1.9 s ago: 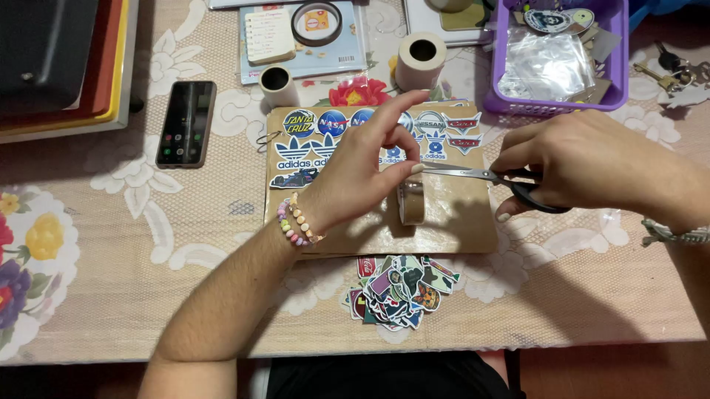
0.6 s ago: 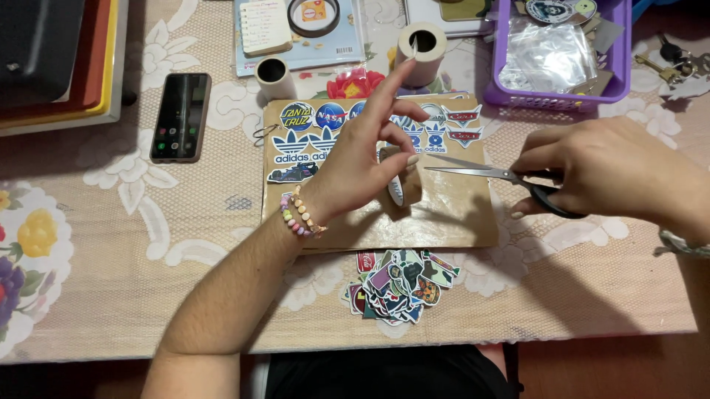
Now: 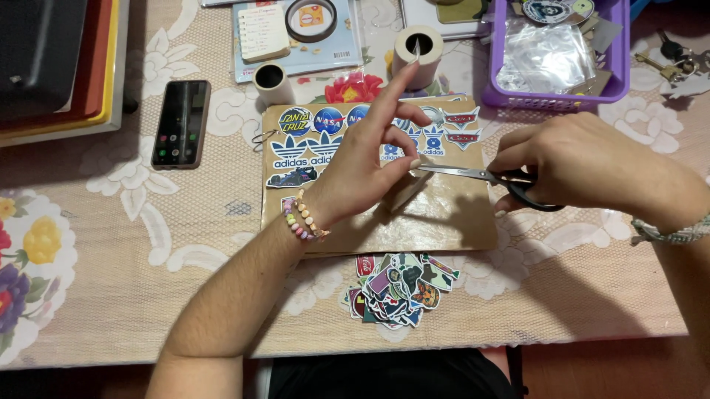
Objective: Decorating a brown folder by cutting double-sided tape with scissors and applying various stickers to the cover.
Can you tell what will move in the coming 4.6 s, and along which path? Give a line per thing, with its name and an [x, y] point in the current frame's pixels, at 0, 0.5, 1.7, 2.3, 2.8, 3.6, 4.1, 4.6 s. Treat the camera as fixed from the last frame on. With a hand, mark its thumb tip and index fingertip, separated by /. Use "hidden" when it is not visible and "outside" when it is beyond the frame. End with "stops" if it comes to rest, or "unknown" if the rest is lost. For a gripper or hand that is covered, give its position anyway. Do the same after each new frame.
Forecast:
black-handled scissors: [491, 177] [492, 177] [491, 186] [529, 200] [520, 202] stops
brown tape roll: [406, 191] [411, 176] stops
left hand: [409, 160]/[413, 69] [415, 168]/[418, 79] [421, 175]/[408, 78] [422, 193]/[410, 99] [403, 225]/[355, 73] [427, 223]/[379, 82] [318, 179]/[207, 40] [299, 202]/[175, 40]
right hand: [516, 196]/[498, 181] [527, 184]/[496, 179] [493, 212]/[501, 191] [539, 229]/[543, 185] [460, 224]/[448, 182] [490, 168]/[491, 168] [497, 46]/[500, 48] [485, 53]/[493, 48]

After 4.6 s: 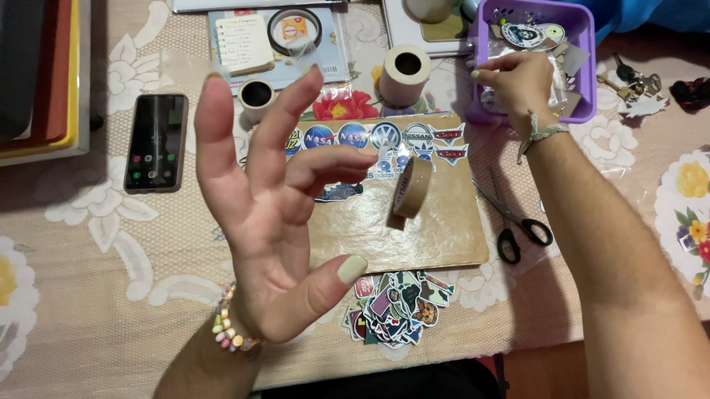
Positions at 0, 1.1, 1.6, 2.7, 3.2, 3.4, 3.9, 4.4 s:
left hand: [356, 265]/[215, 97] [386, 269]/[327, 95] [359, 215]/[274, 74] [313, 199]/[239, 65] [355, 225]/[321, 80] [367, 232]/[333, 89] [337, 199]/[340, 162] [351, 215]/[358, 197]
right hand: [472, 74]/[480, 69] [467, 153]/[468, 159] [495, 29]/[504, 23] [481, 28]/[491, 24] [448, 33]/[441, 48] [422, 159]/[415, 149] [481, 75]/[486, 72] [479, 85]/[485, 84]

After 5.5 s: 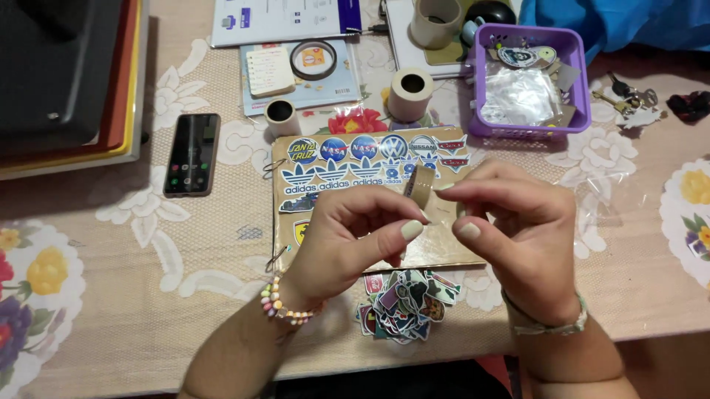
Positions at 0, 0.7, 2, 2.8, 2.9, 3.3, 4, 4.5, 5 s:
brown tape roll: [419, 186] [419, 186] [419, 186] [419, 186] [419, 186] [419, 186] [419, 186] [435, 194] [643, 198]
left hand: [415, 228]/[421, 224] [387, 259]/[386, 241] [412, 274]/[396, 250] [421, 282]/[402, 222] [423, 285]/[404, 228] [391, 293]/[398, 272] [335, 285]/[336, 286] [365, 284]/[364, 285] [358, 285]/[357, 286]
right hand: [454, 219]/[444, 193] [458, 221]/[448, 209] [429, 275]/[426, 276] [465, 297]/[453, 296] [460, 296]/[456, 294] [481, 314]/[468, 302] [519, 219]/[541, 180] [413, 224]/[457, 175] [607, 213]/[655, 178]

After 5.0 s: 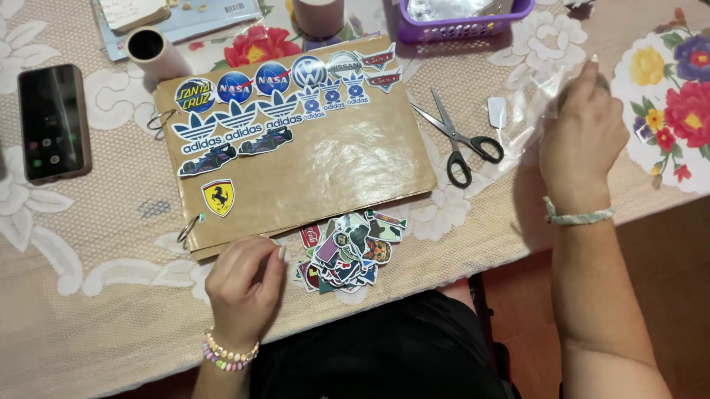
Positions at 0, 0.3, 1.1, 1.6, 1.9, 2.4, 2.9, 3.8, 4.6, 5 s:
brown tape roll: [585, 91] [578, 105] [581, 102] [602, 103] [609, 113] stops
clear plastic bag: [532, 100] [532, 100] [532, 100] [532, 100] [532, 102] [553, 79] outside outside outside outside
small yellow-green crayon box sticker: hidden hidden hidden hidden hidden hidden [513, 66] [505, 85] [570, 68] [570, 68]
left hand: [278, 249]/[278, 250] [273, 248]/[274, 251] [422, 202]/[423, 196] [476, 134]/[462, 134] [472, 132]/[470, 125] [509, 50]/[514, 34] [486, 114]/[495, 54] [492, 102]/[490, 87] outside [576, 44]/outside
right hand: [550, 115]/[598, 65] [473, 119]/[507, 75] [546, 98]/[588, 43] [602, 106]/[655, 50] [524, 162]/[533, 102] [574, 92]/[615, 51] outside [665, 4]/outside [536, 81]/[664, 8] [626, 5]/outside

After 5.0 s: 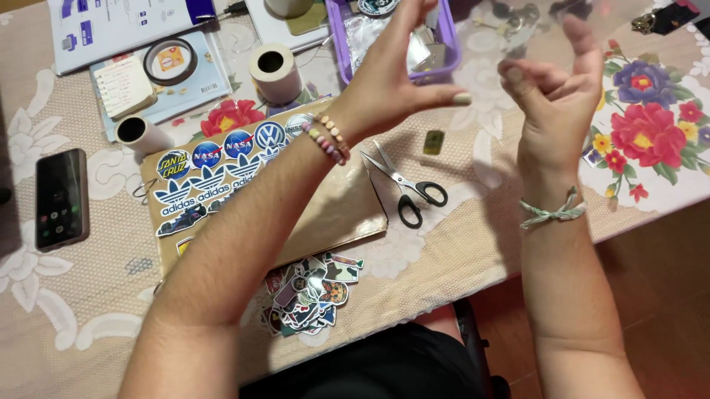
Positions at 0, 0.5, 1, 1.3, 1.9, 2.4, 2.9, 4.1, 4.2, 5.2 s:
black-handled scissors: [403, 185] [403, 185] [413, 196] [436, 187] stops
round sticker with white backing: hidden hidden hidden hidden hidden hidden hidden [312, 279] [312, 279] [277, 321]
clear plastic bag: [538, 31] [523, 94] [502, 128] stops
small yellow-green crayon box sticker: [434, 142] [433, 142] [435, 156] [436, 165] stops
pile of assorted stickers: [308, 294] [308, 294] [308, 294] [308, 294] [308, 294] [308, 294] [308, 294] [303, 295] [302, 296] [285, 294]
green camouflage sticker: hidden hidden hidden hidden [335, 267] [363, 250] [369, 257] hidden hidden [387, 255]
left hand: [471, 99]/outside [428, 160]/[439, 126] [426, 149]/[429, 146] [236, 213]/[239, 212] [244, 331]/[249, 329] [232, 327]/[236, 327] [235, 335]/[240, 330] [320, 338]/[305, 292] [318, 339]/[304, 292] [244, 358]/[262, 345]
right hand: [506, 64]/[565, 21] [527, 96]/[636, 49] [420, 212]/[435, 168] [456, 201]/[472, 158] [353, 287]/[341, 257] [377, 258]/[371, 250] [384, 270]/[375, 240] [339, 282]/[329, 257] [344, 279]/[335, 255] [297, 334]/[288, 328]

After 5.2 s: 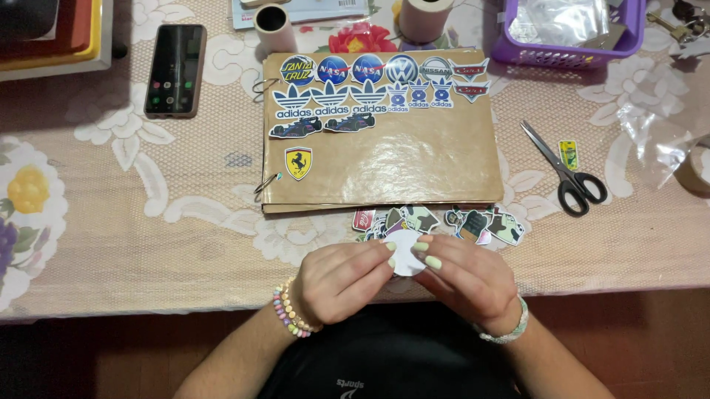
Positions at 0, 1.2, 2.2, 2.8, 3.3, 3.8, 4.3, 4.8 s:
yellow Ferrari shield sticker: [298, 163] [310, 203] [358, 219] [379, 280] [335, 244] [304, 149] [290, 162] [287, 158]
round sticker with white backing: [405, 253] [457, 165] stops
left hand: [387, 274]/[397, 269] [304, 218]/[303, 203] [355, 245]/[354, 231] [361, 275]/[371, 270] [317, 251]/[328, 246] [284, 186]/[257, 98] [282, 188]/[252, 109] [284, 188]/[254, 110]
right hand: [417, 272]/[426, 262] [433, 217]/[448, 156] [346, 279]/[360, 226] [396, 292]/[383, 276] [362, 260]/[350, 247] [315, 136]/[311, 127] [300, 155]/[297, 147] [298, 150]/[296, 144]

